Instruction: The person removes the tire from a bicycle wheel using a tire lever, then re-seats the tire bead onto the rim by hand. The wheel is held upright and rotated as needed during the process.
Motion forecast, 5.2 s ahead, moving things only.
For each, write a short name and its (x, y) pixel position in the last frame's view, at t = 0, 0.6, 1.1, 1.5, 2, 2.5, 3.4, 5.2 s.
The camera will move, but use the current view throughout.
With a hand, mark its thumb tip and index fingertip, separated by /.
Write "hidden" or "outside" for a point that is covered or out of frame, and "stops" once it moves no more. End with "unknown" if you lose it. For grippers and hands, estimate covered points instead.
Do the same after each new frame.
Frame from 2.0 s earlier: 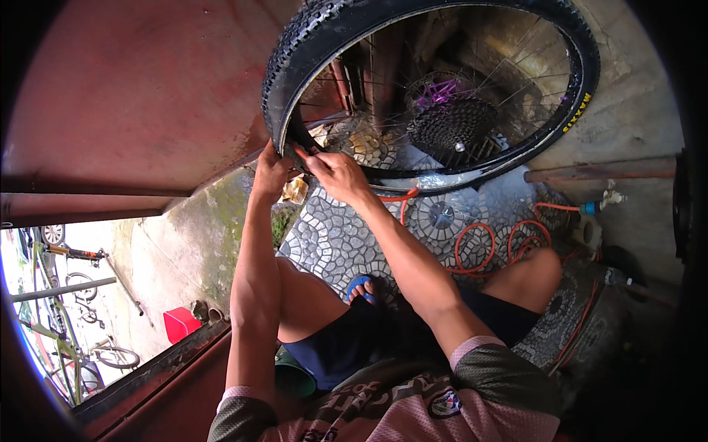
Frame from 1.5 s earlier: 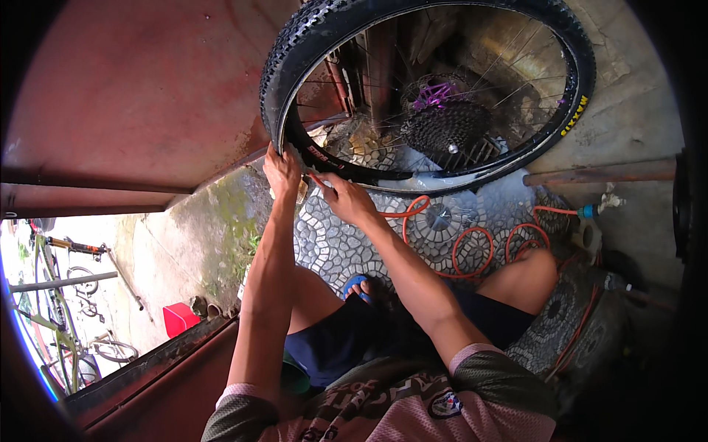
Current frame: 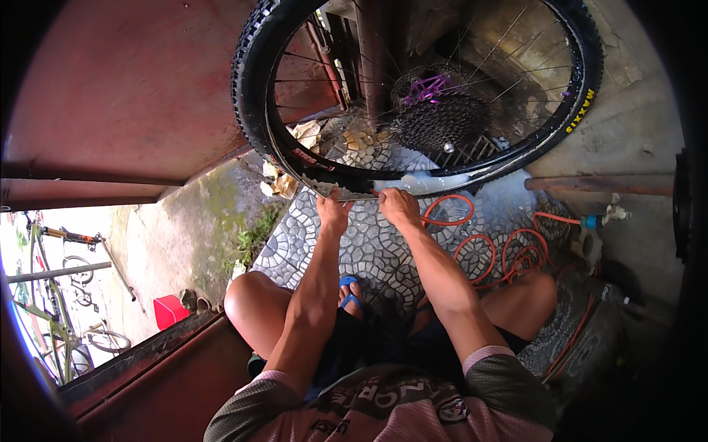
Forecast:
bicycle wheel with black Maxxis tire: (426, 94) (425, 88) (412, 82) (422, 87) (433, 91) (420, 88) stops
orange water hose: (375, 194) (328, 172) (284, 158) (305, 164) (339, 178) (309, 169) (366, 181) (364, 190)
left hand: (334, 186)/(332, 182) (317, 182)/(321, 179) (320, 184)/(325, 180) (329, 184)/(331, 180) (341, 182)/(345, 180) (330, 183)/(331, 177) (280, 159)/(250, 136) (276, 161)/(256, 132)
right hand: (376, 195)/(378, 199) (324, 175)/(332, 179) (298, 167)/(306, 173) (309, 166)/(316, 173) (337, 175)/(342, 180) (308, 169)/(313, 171) (370, 182)/(376, 183) (378, 192)/(383, 200)

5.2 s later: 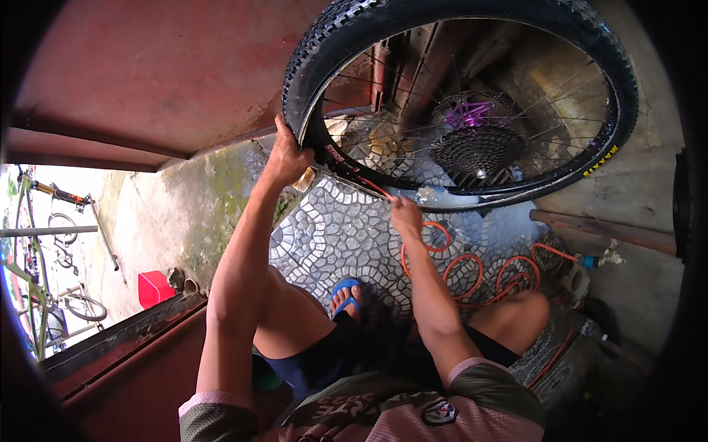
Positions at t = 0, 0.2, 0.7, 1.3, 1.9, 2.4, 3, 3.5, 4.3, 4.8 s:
orange water hose: (382, 192) (375, 184) (381, 191) (366, 182) (353, 178) (355, 179) (351, 173) (356, 178) (343, 166) (341, 163)
right hand: (396, 196)/(397, 205) (395, 190)/(394, 198) (392, 204)/(389, 207) (384, 191)/(381, 198) (357, 195)/(349, 201) (356, 195)/(349, 199) (357, 182)/(362, 179) (363, 179)/(370, 185) (353, 170)/(357, 177) (352, 169)/(358, 175)

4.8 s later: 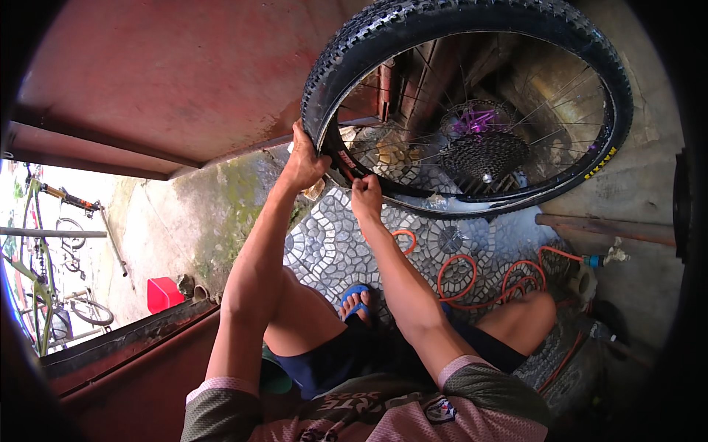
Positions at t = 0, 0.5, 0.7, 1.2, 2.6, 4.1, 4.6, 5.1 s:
orange water hose: (351, 176) (354, 179) (358, 185) (355, 186) (344, 167) (320, 215) (350, 176) (326, 165)
left hand: (325, 156)/(311, 118) (324, 156)/(308, 120) (325, 156)/(309, 119) (324, 155)/(306, 118) (322, 156)/(308, 121) (315, 154)/(306, 117) stops
right hand: (362, 182)/(368, 187) (362, 185)/(367, 189) (365, 189)/(370, 194) (363, 188)/(367, 194) (345, 175)/(343, 177) (328, 148)/(322, 144) (360, 179)/(353, 174) (338, 172)/(332, 169)

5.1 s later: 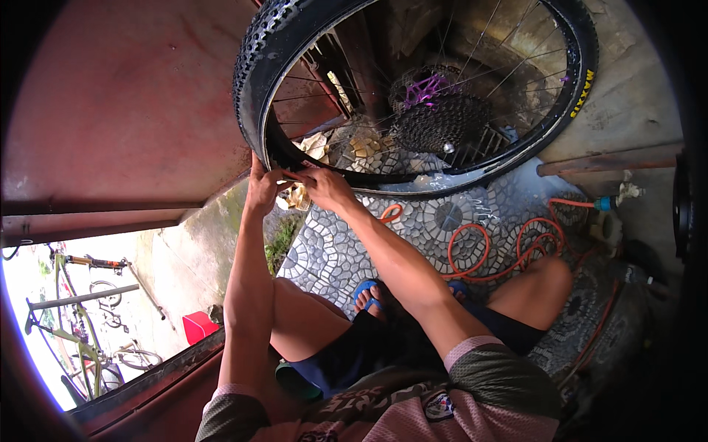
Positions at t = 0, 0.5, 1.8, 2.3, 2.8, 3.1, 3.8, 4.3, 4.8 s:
orange water hose: (299, 177) (328, 184) (340, 187) (326, 186) (315, 177) (313, 177) (325, 182) (327, 186) (309, 177)
left hand: (278, 175)/(268, 142) (286, 177)/(271, 153) (308, 184)/(304, 163) (305, 186)/(303, 167) (308, 183)/(302, 163) stops
right hand: (311, 181)/(306, 179) (342, 186)/(335, 185) (347, 186)/(345, 186) (338, 187)/(336, 188) (331, 182)/(328, 179) (329, 183)/(326, 182) (335, 184)/(330, 182) (331, 185)/(327, 184) (326, 180)/(321, 178)

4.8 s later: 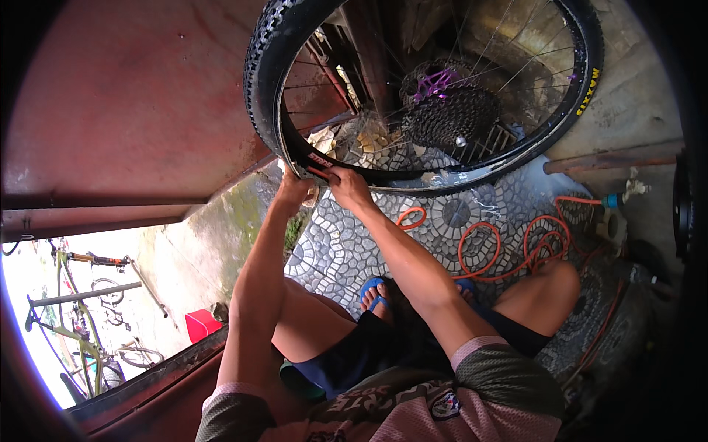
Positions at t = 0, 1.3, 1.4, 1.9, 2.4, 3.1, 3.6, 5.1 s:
orange water hose: (317, 173) (333, 176) (318, 178) (344, 188) (307, 174) (321, 185) (373, 192) (336, 188)
left hand: (314, 183)/(306, 160) (313, 179)/(307, 159) (309, 181)/(304, 162) (314, 184)/(314, 163) (310, 189)/(308, 167) (304, 162)/(318, 164) (306, 168)/(317, 167) (311, 186)/(306, 166)
right hand: (335, 177)/(330, 174) (340, 179)/(336, 176) (334, 180)/(329, 178) (347, 185)/(344, 187) (318, 182)/(316, 179) (342, 188)/(337, 188) (373, 191)/(371, 193) (356, 189)/(353, 190)

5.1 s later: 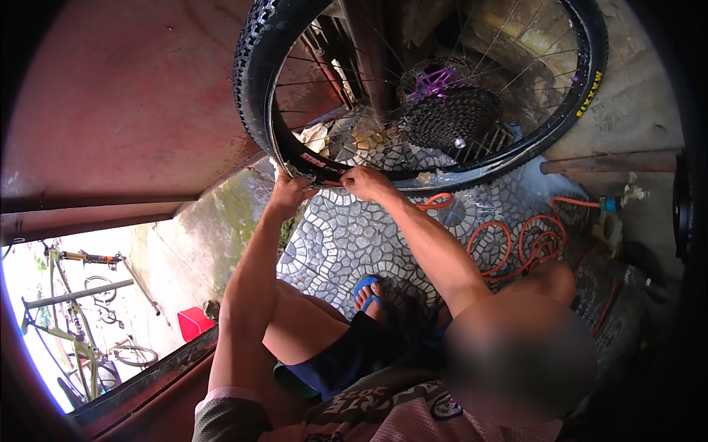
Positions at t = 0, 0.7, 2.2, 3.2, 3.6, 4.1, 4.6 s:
bicycle wheel with black Maxxis tire: (428, 85) (430, 87) (430, 87) (426, 87) (415, 79) (405, 80) (409, 80)
orange water hose: (333, 183) (310, 176) (311, 178) (353, 194) (406, 192) (386, 192) (348, 188)
left hand: (308, 182)/(303, 160) (310, 185)/(306, 161) (312, 185)/(302, 160) (296, 159)/(302, 169) (299, 170)/(298, 182) (298, 178)/(288, 184) (297, 177)/(290, 185)
right hand: (354, 185)/(351, 185) (330, 178)/(325, 178) (323, 182)/(319, 181) (364, 192)/(362, 192) (425, 190)/(418, 186) (406, 204)/(398, 184) (377, 202)/(365, 184)

